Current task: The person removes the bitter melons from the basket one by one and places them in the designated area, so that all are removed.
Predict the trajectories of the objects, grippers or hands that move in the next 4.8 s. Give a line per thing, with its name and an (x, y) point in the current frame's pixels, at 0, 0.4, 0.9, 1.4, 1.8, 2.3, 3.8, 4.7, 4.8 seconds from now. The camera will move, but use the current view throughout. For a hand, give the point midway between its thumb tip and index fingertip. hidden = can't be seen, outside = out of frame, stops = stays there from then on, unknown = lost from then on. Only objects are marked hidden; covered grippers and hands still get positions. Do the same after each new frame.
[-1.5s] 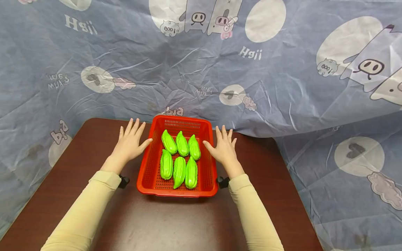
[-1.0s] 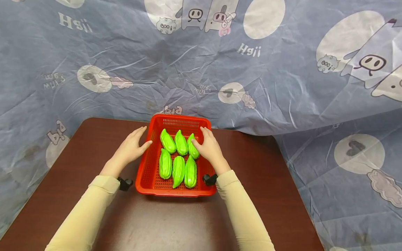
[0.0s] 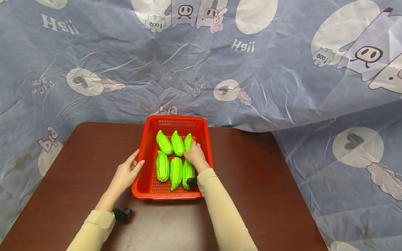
green bitter melon: (189, 145) (189, 145) (191, 137) (209, 125) (224, 132) (224, 144) (219, 151) stops
right hand: (193, 145) (193, 145) (196, 138) (216, 127) (231, 135) (230, 147) (224, 153) (218, 131) (213, 130)

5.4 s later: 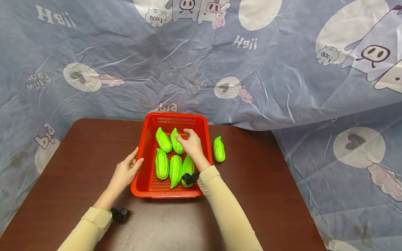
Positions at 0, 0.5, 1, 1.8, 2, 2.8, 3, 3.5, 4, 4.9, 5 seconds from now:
green bitter melon: (177, 142) (177, 139) (177, 140) (178, 136) (179, 132) (207, 125) (218, 128) (230, 138) (232, 148) (228, 150) (228, 150)
right hand: (184, 133) (180, 140) (183, 143) (184, 138) (185, 135) (213, 129) (224, 131) (238, 141) (239, 150) (236, 153) (236, 153)

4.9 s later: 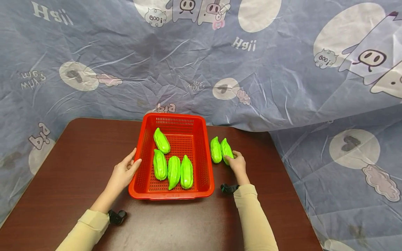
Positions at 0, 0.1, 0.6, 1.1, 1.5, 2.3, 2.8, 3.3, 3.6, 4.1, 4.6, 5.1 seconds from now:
right hand: (234, 154) (234, 154) (234, 154) (234, 154) (236, 148) (200, 127) (176, 133) (169, 139) (169, 141) (168, 143) (169, 144) (173, 138)

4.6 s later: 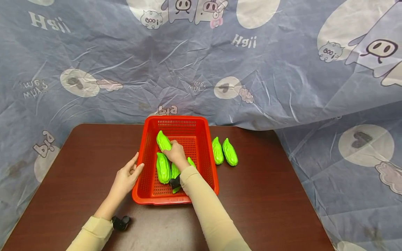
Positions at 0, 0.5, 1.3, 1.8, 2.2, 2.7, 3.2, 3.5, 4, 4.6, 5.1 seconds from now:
green bitter melon: (164, 143) (167, 137) (212, 126) (236, 136) (241, 145) (242, 152) (239, 154) stops
right hand: (171, 146) (175, 140) (220, 130) (244, 140) (250, 148) (251, 155) (248, 156) (248, 156) (249, 153) (232, 140) (205, 145)

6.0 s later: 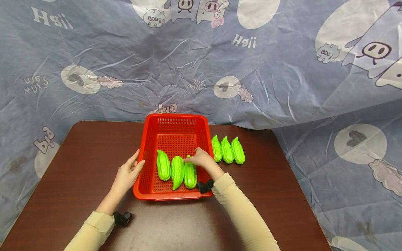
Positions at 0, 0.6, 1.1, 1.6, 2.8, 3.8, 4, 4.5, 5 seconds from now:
green bitter melon: (190, 173) (190, 172) (190, 169) (193, 158) (222, 154) (227, 175) stops
right hand: (194, 155) (192, 167) (194, 165) (197, 152) (228, 147) (232, 168) stops

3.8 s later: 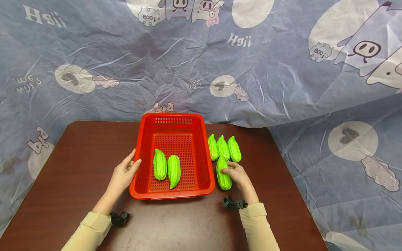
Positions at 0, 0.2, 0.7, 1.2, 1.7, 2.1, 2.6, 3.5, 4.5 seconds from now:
right hand: (228, 166) (227, 168) (227, 168) (226, 168) (227, 167) (227, 167) (230, 165) (213, 141) (179, 149)

